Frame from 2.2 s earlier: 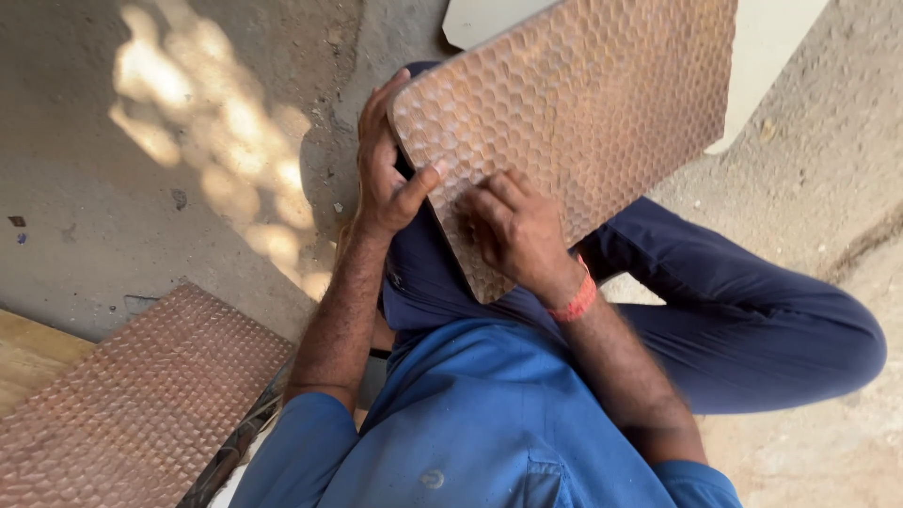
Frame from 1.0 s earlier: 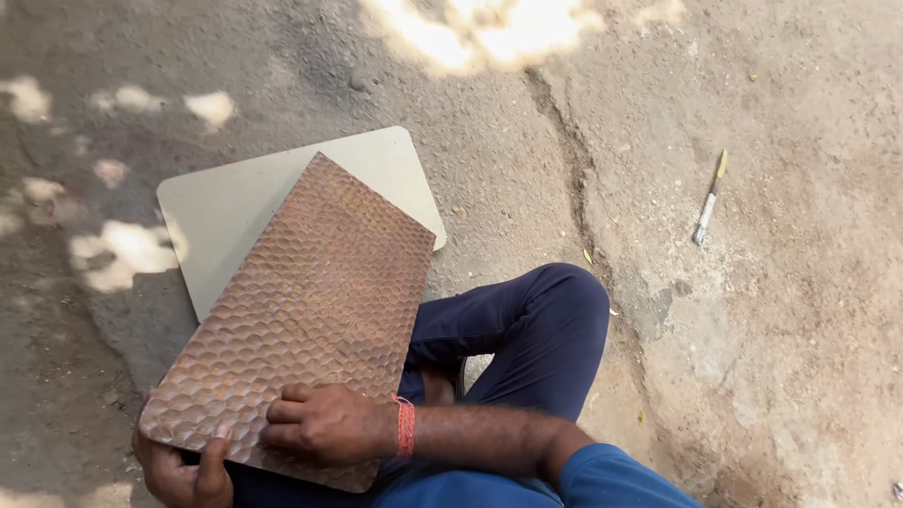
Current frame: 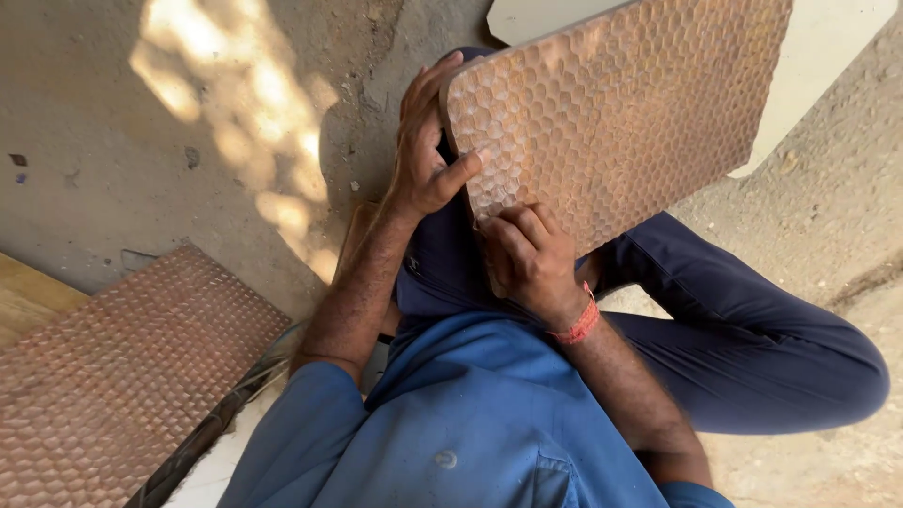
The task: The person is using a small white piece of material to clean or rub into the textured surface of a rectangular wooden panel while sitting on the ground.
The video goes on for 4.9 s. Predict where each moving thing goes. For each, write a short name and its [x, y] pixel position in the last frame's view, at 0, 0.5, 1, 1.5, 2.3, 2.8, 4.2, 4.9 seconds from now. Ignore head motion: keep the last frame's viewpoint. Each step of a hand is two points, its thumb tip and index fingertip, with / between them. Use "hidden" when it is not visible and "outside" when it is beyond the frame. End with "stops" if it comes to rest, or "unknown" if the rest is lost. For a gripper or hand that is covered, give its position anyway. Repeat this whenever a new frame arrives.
right hand: [488, 235]/[482, 216] [490, 240]/[482, 214] [490, 238]/[486, 216] [492, 220]/[484, 199] [512, 225]/[513, 214] [511, 239]/[509, 220] [510, 239]/[506, 217] [517, 240]/[512, 213]

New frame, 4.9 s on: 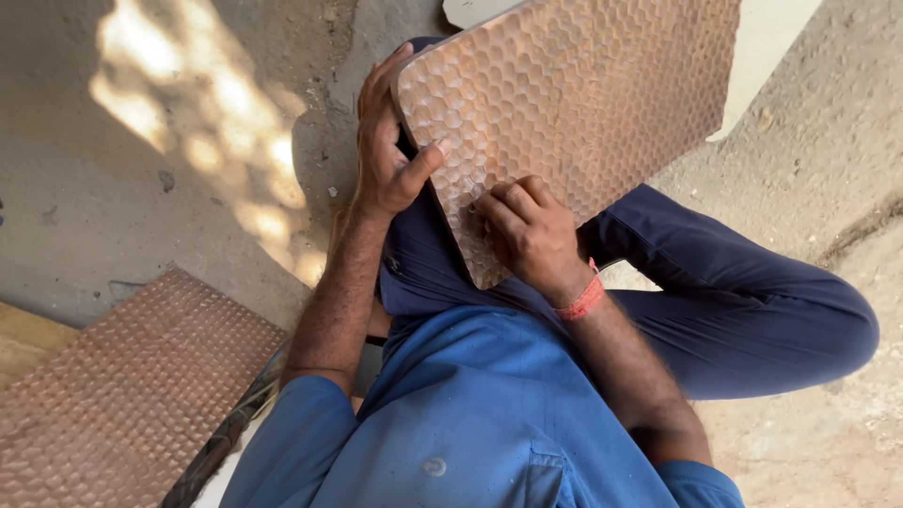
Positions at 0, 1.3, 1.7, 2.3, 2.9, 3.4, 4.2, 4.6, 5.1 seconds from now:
right hand: [491, 228]/[481, 202] [484, 224]/[474, 201] [479, 220]/[470, 199] [480, 219]/[469, 199] [481, 225]/[467, 196] [488, 230]/[474, 199] [485, 233]/[481, 220] [475, 228]/[471, 211] [474, 238]/[471, 211]

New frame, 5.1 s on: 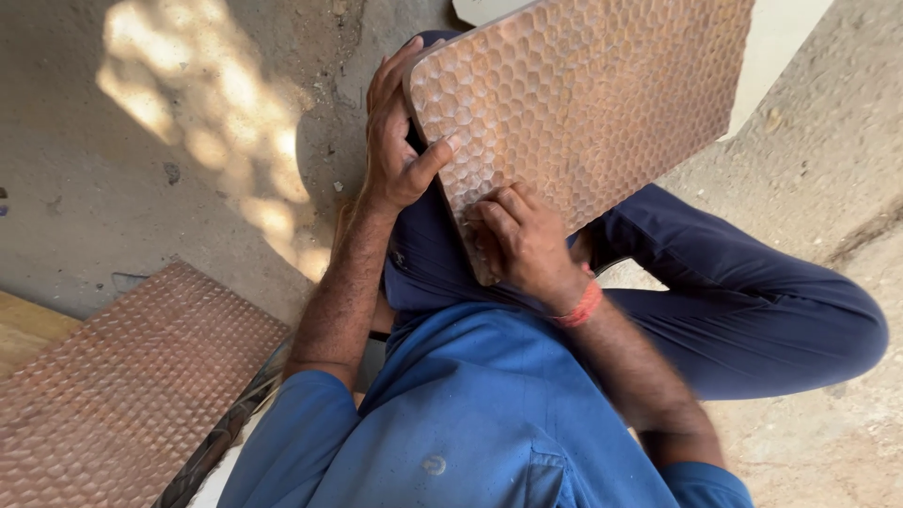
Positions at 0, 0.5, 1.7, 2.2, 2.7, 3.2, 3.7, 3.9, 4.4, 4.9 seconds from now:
small white rubbing piece: [473, 208] [470, 202] hidden hidden hidden hidden [503, 206] [477, 205] [500, 203] [522, 202]
right hand: [479, 232]/[476, 204] [482, 229]/[473, 198] [485, 229]/[475, 202] [478, 227]/[477, 203] [480, 223]/[479, 199] [478, 255]/[471, 229] [512, 212]/[516, 203] [490, 208]/[488, 199] [491, 224]/[483, 198] [526, 212]/[527, 206]

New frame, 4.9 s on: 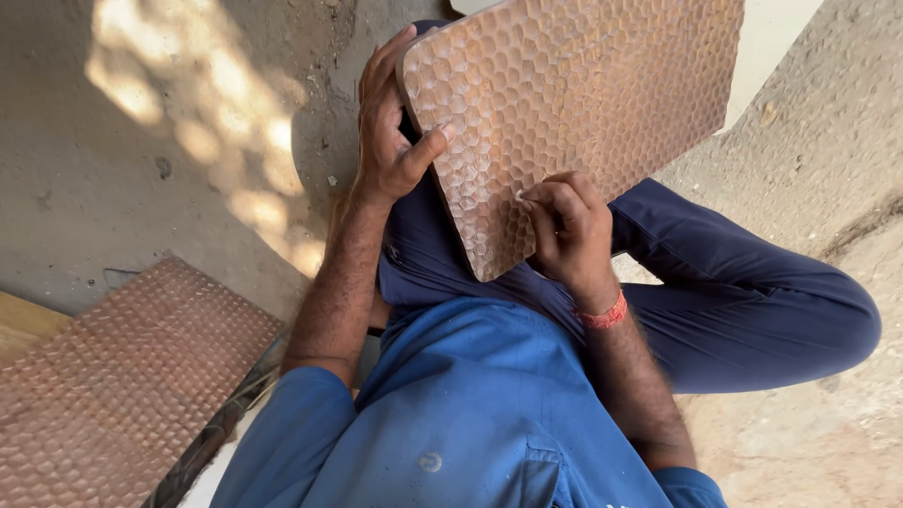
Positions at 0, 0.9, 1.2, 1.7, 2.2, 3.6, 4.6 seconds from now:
right hand: [525, 207]/[525, 200] [498, 197]/[494, 183] [498, 200]/[493, 182] [502, 211]/[494, 186] [499, 210]/[492, 179] [499, 189]/[493, 164] [499, 193]/[492, 165]

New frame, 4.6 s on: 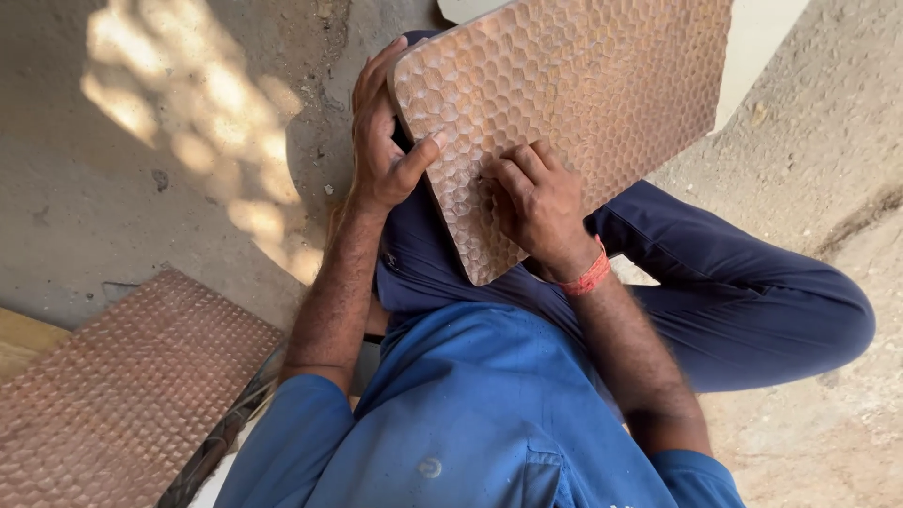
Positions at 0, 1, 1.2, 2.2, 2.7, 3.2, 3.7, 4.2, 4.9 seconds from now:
small white rubbing piece: hidden hidden hidden [478, 185] hidden hidden hidden [549, 188] [473, 190]
left hand: [437, 138]/[419, 60] [436, 139]/[415, 59] [436, 141]/[415, 58] [438, 141]/[417, 63] [438, 138]/[417, 63] [435, 141]/[416, 64] [437, 141]/[418, 66] [424, 113]/[412, 50] [432, 118]/[411, 47]
right hand: [496, 197]/[489, 169] [491, 196]/[486, 172] [492, 194]/[487, 168] [487, 189]/[490, 177] [487, 186]/[496, 175] [495, 202]/[498, 185] [503, 234]/[497, 214] [556, 198]/[557, 190] [481, 194]/[492, 189]

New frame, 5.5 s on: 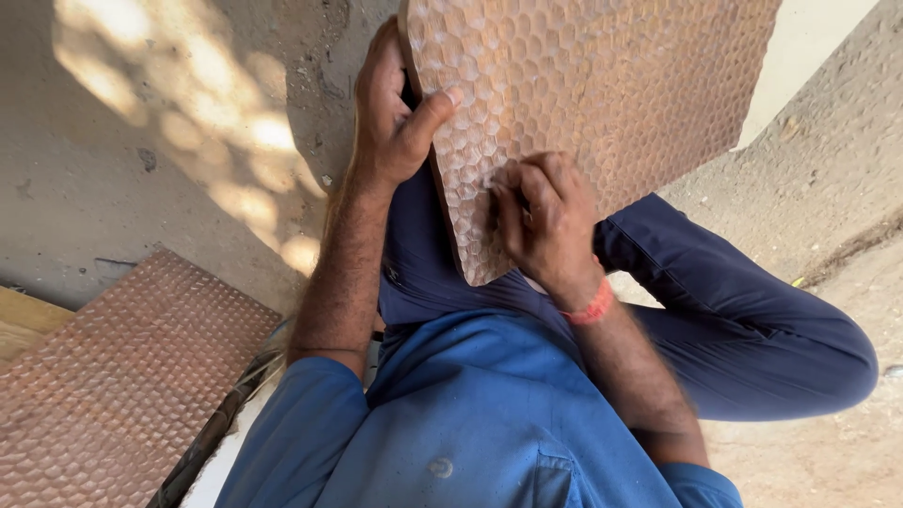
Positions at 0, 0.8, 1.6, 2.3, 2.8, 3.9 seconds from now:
left hand: [452, 96]/[431, 17] [449, 95]/[434, 15] [421, 75]/outside [434, 61]/outside [434, 45]/outside [437, 45]/outside
right hand: [504, 186]/[509, 178] [503, 193]/[499, 173] [518, 212]/[521, 172] [519, 187]/[525, 157] [519, 182]/[521, 144] [519, 164]/[526, 124]

